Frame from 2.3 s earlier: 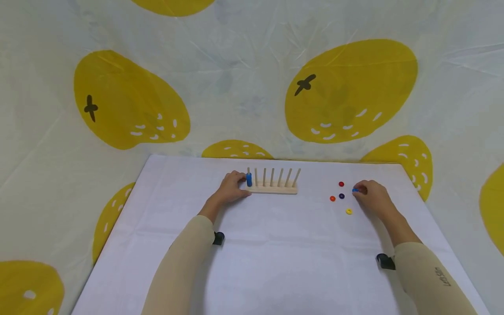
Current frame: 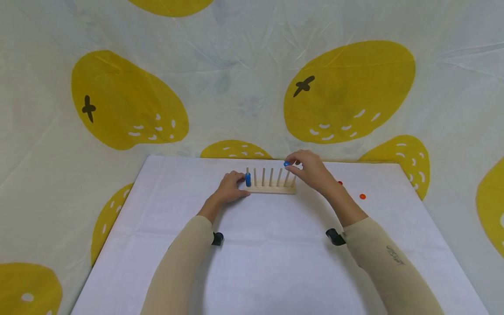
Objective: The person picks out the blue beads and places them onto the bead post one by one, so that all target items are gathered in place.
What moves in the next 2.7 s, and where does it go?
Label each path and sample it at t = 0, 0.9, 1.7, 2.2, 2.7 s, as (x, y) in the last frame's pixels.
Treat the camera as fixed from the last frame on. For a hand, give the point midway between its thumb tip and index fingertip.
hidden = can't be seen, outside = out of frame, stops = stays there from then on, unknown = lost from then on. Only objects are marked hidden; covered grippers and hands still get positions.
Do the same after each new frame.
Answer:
small blue bead: (286, 164) (256, 165) (247, 168) (247, 169) (248, 173)
right hand: (291, 166) (260, 166) (251, 169) (251, 170) unknown

